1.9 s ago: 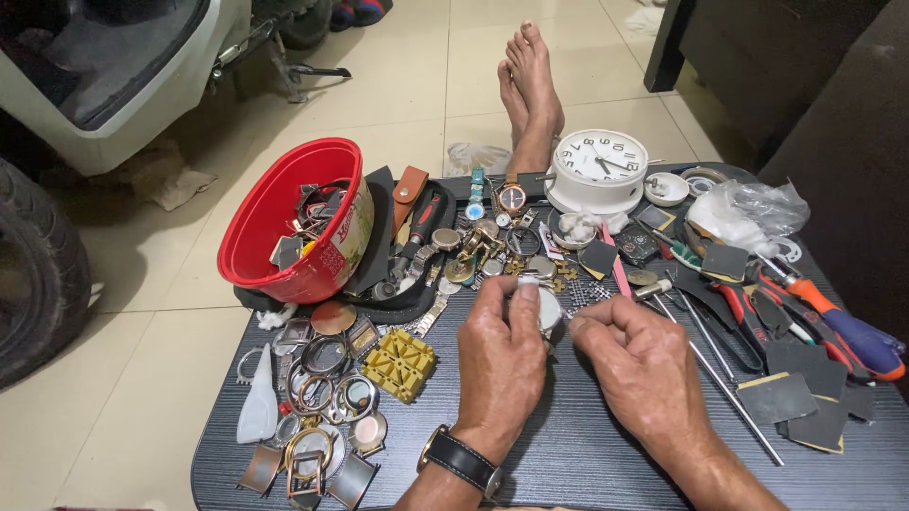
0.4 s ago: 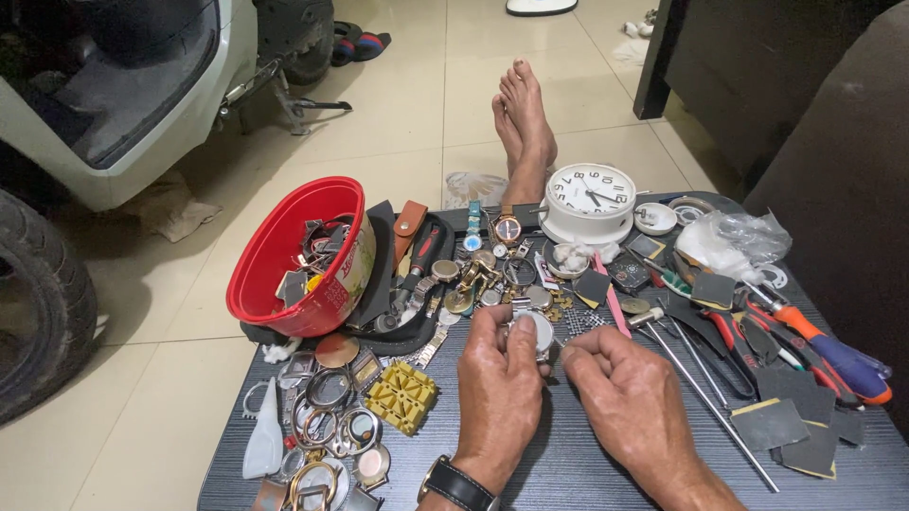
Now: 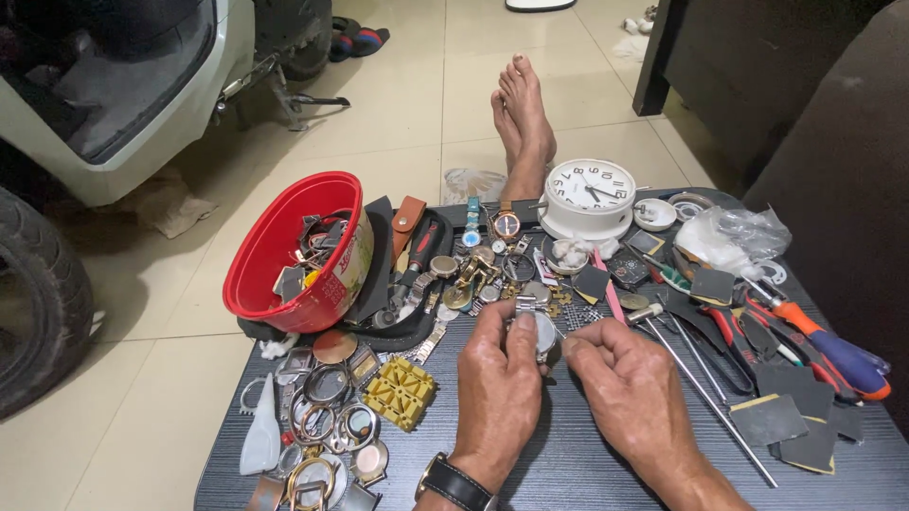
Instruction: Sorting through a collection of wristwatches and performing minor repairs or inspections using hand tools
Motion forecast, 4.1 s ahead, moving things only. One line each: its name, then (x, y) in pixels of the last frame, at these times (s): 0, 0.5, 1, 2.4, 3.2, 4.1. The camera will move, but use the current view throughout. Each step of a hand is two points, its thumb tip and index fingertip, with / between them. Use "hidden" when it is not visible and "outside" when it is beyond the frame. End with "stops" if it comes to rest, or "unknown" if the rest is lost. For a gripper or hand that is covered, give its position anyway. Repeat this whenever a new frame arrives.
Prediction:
left hand: (528, 324)/(529, 308) (526, 317)/(527, 306) (517, 316)/(522, 310) stops

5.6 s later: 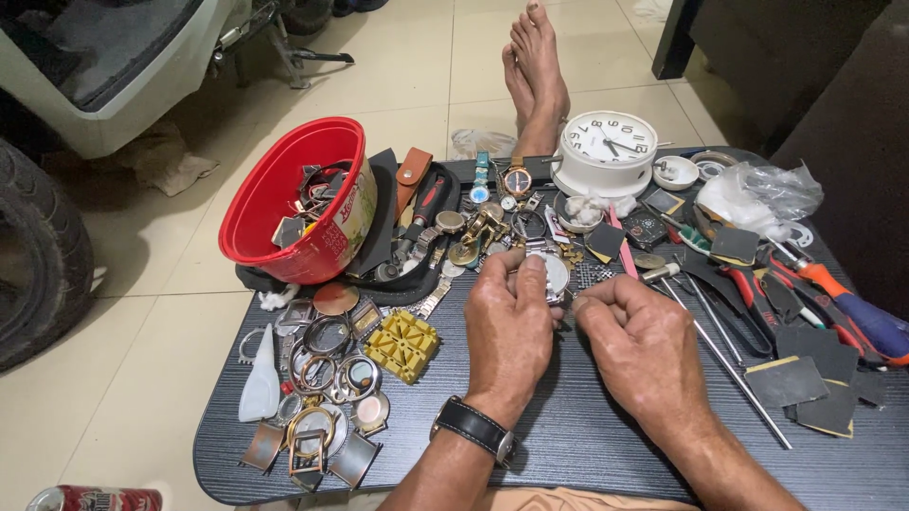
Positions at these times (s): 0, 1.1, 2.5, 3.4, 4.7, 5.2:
silver wristwatch with white dial: (551, 275) (558, 288) (560, 290) (559, 293) (545, 289) (560, 290)
left hand: (536, 262)/(535, 259) (539, 267)/(551, 270) (541, 269)/(553, 277) (542, 252)/(548, 298) (576, 265)/(560, 282) (557, 258)/(551, 269)

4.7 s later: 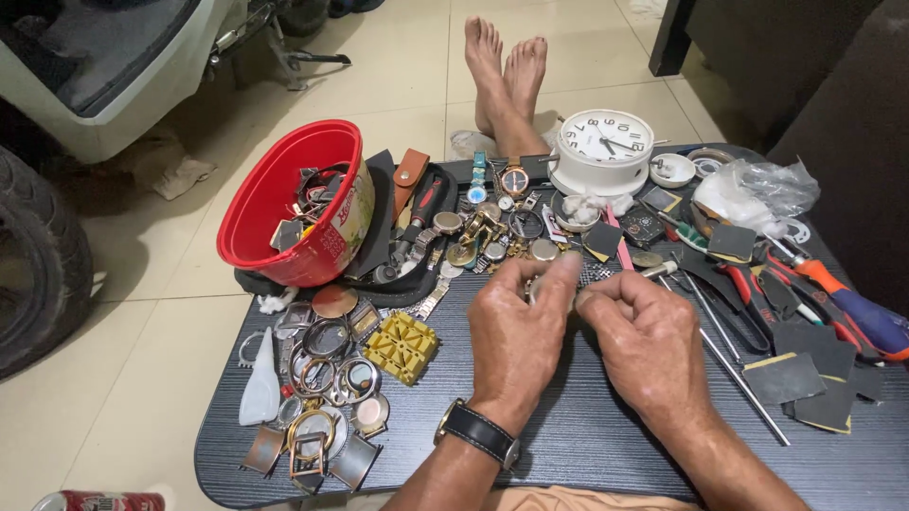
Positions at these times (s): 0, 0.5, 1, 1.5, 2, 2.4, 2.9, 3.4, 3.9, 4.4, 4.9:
silver wristwatch with white dial: (543, 290) (558, 291) (551, 281) (545, 280) (547, 282) (557, 286) (583, 311) (555, 281) stops
left hand: (573, 266)/(558, 283) (555, 259)/(548, 270) (540, 259)/(539, 267) (527, 256)/(535, 265) (533, 258)/(536, 264) (540, 261)/(547, 269) (586, 280)/(545, 254) (538, 266)/(536, 257) stops
right hand: (592, 306)/(585, 315) (590, 303)/(583, 314) (581, 319)/(575, 326) (579, 318)/(574, 324) (583, 318)/(577, 326) (588, 298)/(581, 306) (601, 292)/(592, 287) (590, 311)/(585, 316) stops

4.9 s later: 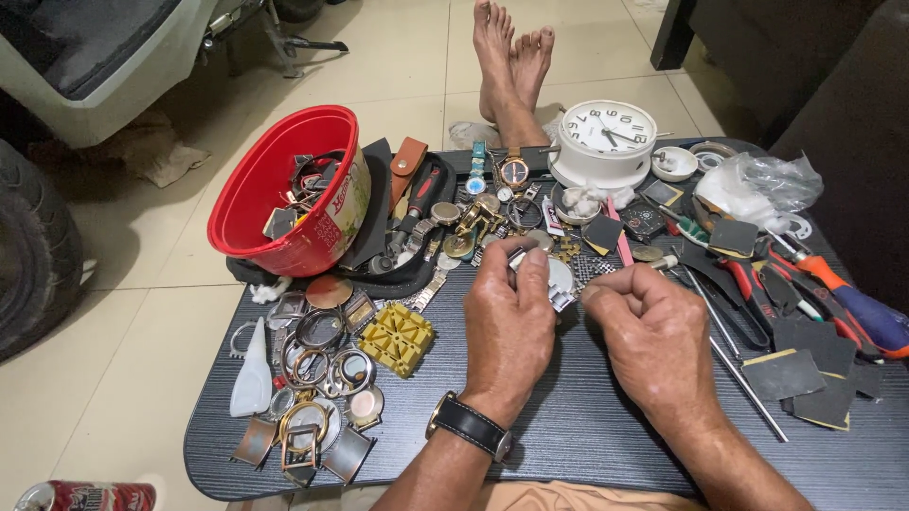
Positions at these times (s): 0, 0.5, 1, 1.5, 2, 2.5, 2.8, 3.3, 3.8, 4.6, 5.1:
silver wristwatch with white dial: (555, 278) (556, 277) (555, 278) (560, 281) (559, 284) (559, 291) (568, 297) (550, 286) (553, 274) (561, 282) (563, 282)
small folded sandpaper piece: hidden hidden (575, 297) hidden hidden hidden hidden hidden (591, 285) stops
left hand: (539, 260)/(540, 248) (541, 256)/(544, 246) (540, 259)/(539, 250) (540, 261)/(546, 245) (537, 257)/(538, 244) (551, 257)/(538, 244) (542, 259)/(544, 242) (561, 274)/(538, 242) (573, 294)/(557, 246) (576, 301)/(577, 271) (578, 300)/(578, 264)
right hand: (597, 300)/(589, 304) (598, 300)/(590, 303) (593, 312)/(586, 317) (600, 296)/(592, 302) (600, 301)/(593, 306) (595, 305)/(588, 308) (591, 304)/(582, 296) (591, 302)/(581, 293) (604, 290)/(598, 288) (604, 293)/(601, 294) (603, 293)/(600, 295)

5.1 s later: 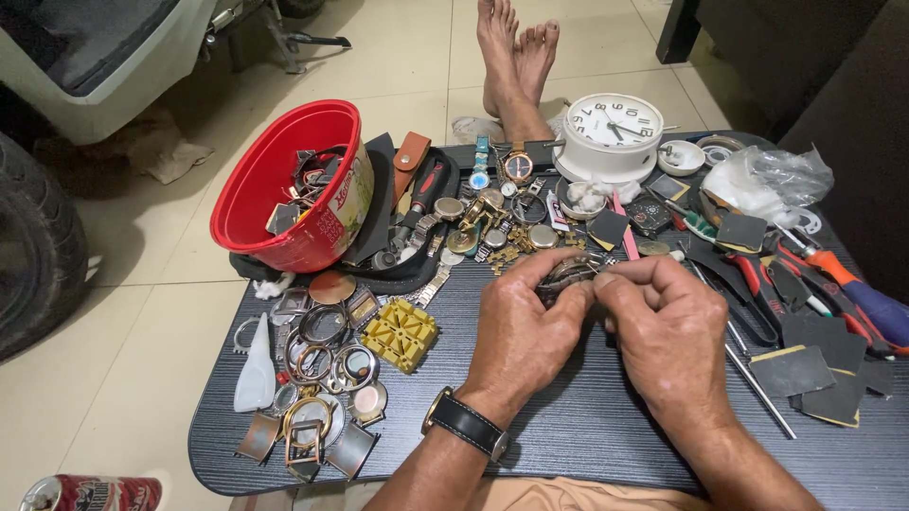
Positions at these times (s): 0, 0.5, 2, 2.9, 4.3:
small folded sandpaper piece: (589, 277) (580, 281) (594, 276) (620, 254) (625, 257)
left hand: (582, 293)/(582, 257) (579, 294)/(586, 258) (585, 292)/(583, 257) (573, 291)/(578, 264) (577, 292)/(564, 239)
right hand: (608, 286)/(604, 289) (595, 294)/(592, 293) (609, 285)/(605, 290) (633, 267)/(622, 250) (649, 262)/(639, 237)

